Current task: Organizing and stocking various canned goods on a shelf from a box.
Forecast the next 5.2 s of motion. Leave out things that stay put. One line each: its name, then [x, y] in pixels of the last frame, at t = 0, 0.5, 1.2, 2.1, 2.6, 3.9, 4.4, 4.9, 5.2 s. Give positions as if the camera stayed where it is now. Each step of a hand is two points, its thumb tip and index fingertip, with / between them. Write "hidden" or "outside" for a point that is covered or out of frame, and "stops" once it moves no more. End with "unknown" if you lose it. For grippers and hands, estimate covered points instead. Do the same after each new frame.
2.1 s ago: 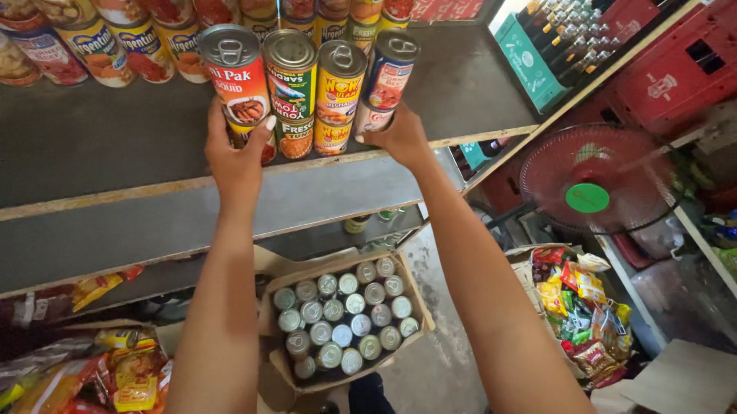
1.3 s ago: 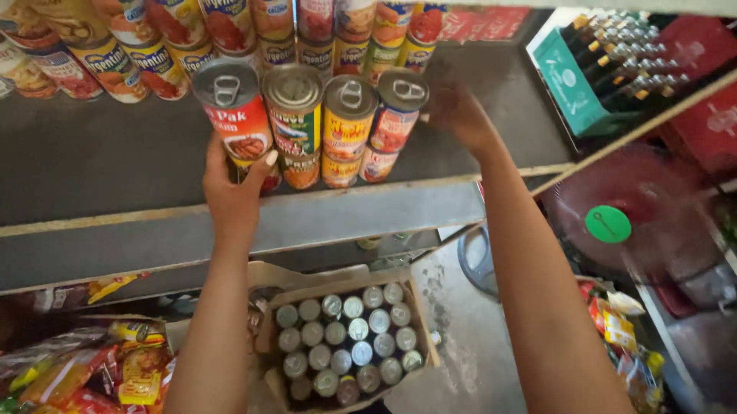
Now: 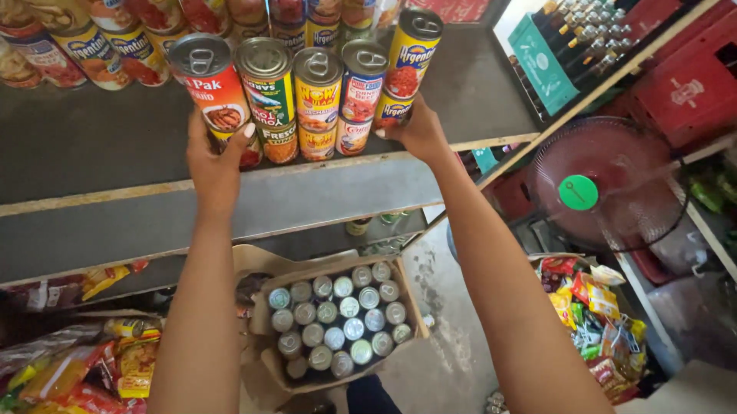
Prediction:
blue and pink corned beef can: [362, 82] [362, 82] [362, 82] [362, 82] [362, 82] [362, 82] [401, 77] [454, 231] [410, 341]
yellow Argentina meat can: [411, 54] [411, 73] [425, 77] [375, 301] [387, 383] [481, 390] stops
yellow Argentina meat can: [394, 112] [391, 129] [424, 136] stops
left hand: [247, 129]/[215, 98] [255, 126]/[223, 94] [299, 194]/[256, 164] [392, 318]/[360, 296] [400, 396]/[374, 370] [412, 142]/[402, 104] [424, 86]/[412, 38] [453, 254]/[438, 204] [404, 361]/[396, 332]
right hand: [381, 131]/[397, 91] [382, 145]/[401, 105] [421, 127]/[442, 76] [383, 319]/[378, 286] [405, 394]/[387, 364] [432, 137]/[457, 84] [399, 88]/[410, 58] [448, 248]/[455, 208] [422, 356]/[410, 329]

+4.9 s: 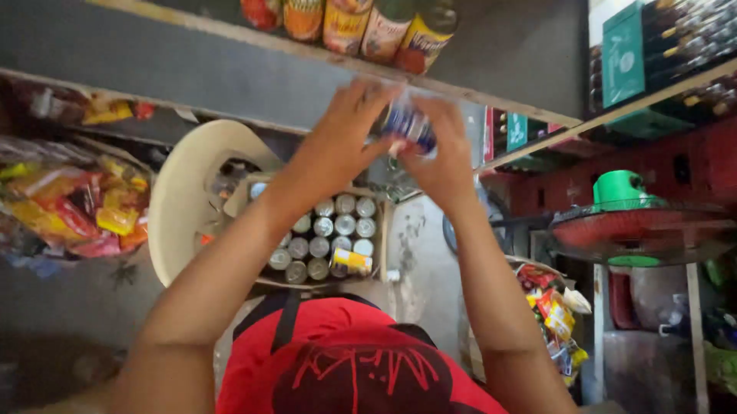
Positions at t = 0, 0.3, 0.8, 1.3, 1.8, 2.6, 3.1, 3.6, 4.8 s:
blue and pink corned beef can: [407, 127] [348, 231] [339, 250] [349, 224] stops
yellow Argentina meat can: [425, 41] [425, 41] [425, 41] [425, 41] outside [462, 76] [341, 214] [340, 209] [359, 197]
left hand: [395, 145]/[398, 88] [336, 245]/[340, 220] [329, 253]/[332, 238] [359, 139]/[361, 112] outside [455, 100]/[477, 21] [330, 221]/[328, 203] [330, 221]/[325, 195] outside
right hand: [399, 145]/[416, 103] [352, 247]/[352, 222] [350, 255]/[342, 241] [395, 146]/[394, 128] [456, 11]/outside [449, 110]/[482, 63] [362, 219]/[352, 201] [361, 218]/[351, 197] outside

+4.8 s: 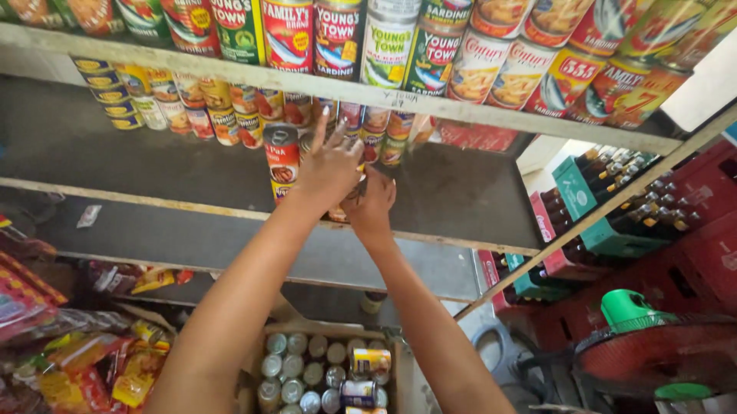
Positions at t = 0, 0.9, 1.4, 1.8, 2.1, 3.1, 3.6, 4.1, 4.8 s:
yellow-orange Wow Ulam can: hidden [303, 379] outside outside outside stops
left hand: [358, 168]/[360, 142] [301, 405]/[299, 370] outside outside outside/[284, 400] [337, 141]/[333, 121] [325, 209]/[334, 159] outside/[241, 380] outside
right hand: [347, 188]/[365, 162] [323, 404]/[315, 371] outside outside outside/[309, 395] [321, 175]/[338, 139] [325, 201]/[341, 171] [287, 404]/[279, 369] outside

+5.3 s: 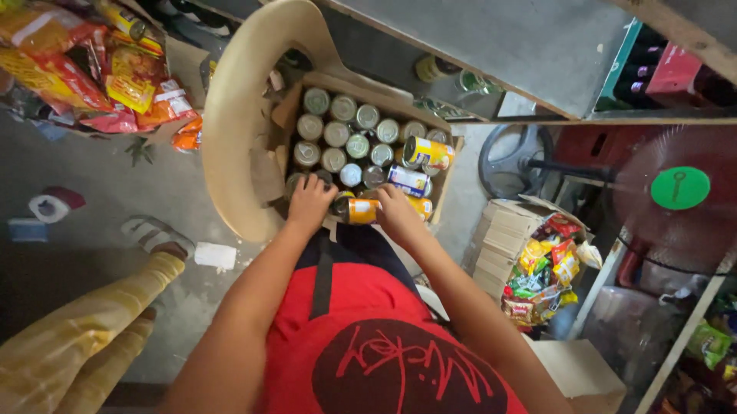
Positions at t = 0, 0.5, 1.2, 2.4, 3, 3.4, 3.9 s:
red Uni-Pak squid can: hidden hidden hidden [395, 172] [374, 176] [312, 194] [312, 194]
left hand: [327, 197]/[333, 187] [382, 119]/[392, 82] unknown
right hand: [376, 211]/[370, 195] [425, 150]/[425, 126] unknown

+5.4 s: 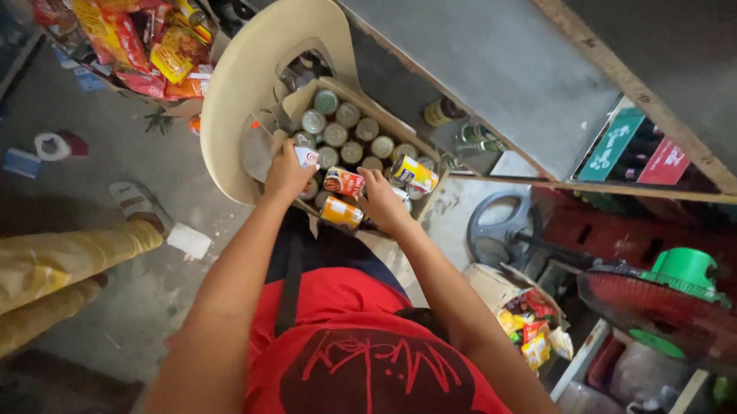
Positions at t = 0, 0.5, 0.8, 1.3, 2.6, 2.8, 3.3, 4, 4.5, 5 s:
green and orange Fresca tuna can: outside outside outside outside outside outside outside outside outside [612, 70]
yellow-orange Wow Ulam can: outside outside outside outside [392, 168] [373, 181] [413, 184] stops
white Century tuna can: [305, 159] [321, 165] [364, 185] stops
left hand: [316, 166]/[294, 140] [327, 165]/[311, 136] [361, 95]/[354, 56] outside [384, 174]/[387, 147] [361, 189]/[363, 166] [367, 171]/[375, 149] outside outside [586, 54]/outside
right hand: [358, 196]/[360, 167] [361, 192]/[364, 168] [403, 158]/[409, 132] [653, 39]/outside [393, 188]/[403, 156] [378, 197]/[375, 169] [391, 183]/[392, 164] [626, 8]/outside outside [530, 110]/[624, 52]

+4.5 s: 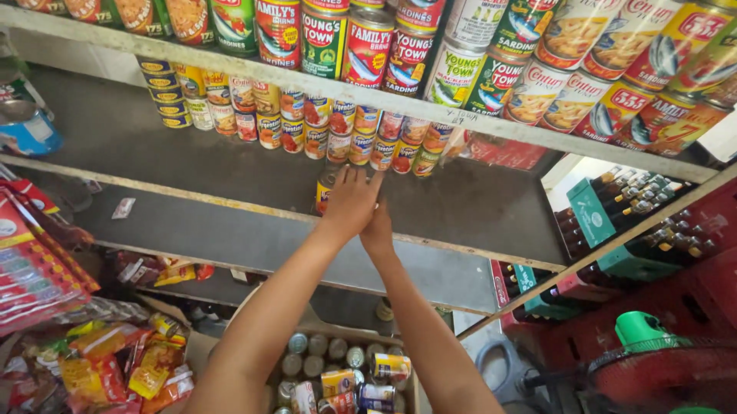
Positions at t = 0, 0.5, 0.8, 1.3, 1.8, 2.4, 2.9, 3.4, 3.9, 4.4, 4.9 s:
yellow Argentina meat can: [326, 192] [326, 192] [326, 192] [326, 192] [326, 192] [329, 185] [332, 180] [307, 337] [272, 389] [272, 397] [267, 386]
green and orange Fresca tuna can: [345, 254] [351, 263] [323, 343] [309, 375] [321, 349] stops
white Century tuna can: [305, 398] [305, 398] [305, 398] [305, 398] [305, 398] [305, 398] [305, 398] [305, 398] [305, 398] [305, 398] [236, 381]
left hand: [374, 201]/[377, 172] [342, 258]/[332, 227] [315, 345]/[306, 329] [305, 385]/[296, 367] [304, 298]/[299, 280] [337, 168]/[320, 125] [332, 181]/[322, 143] [302, 335]/[297, 322] [268, 387]/[262, 376] [267, 397]/[254, 386] outside
right hand: [351, 208]/[369, 193] [352, 289]/[368, 248] [330, 354]/[329, 328] [315, 382]/[317, 364] [325, 319]/[318, 297] [322, 200]/[338, 169] [322, 195]/[341, 167] [315, 346]/[305, 315] [283, 401]/[273, 373] [288, 396]/[280, 369] [278, 403]/[283, 374]

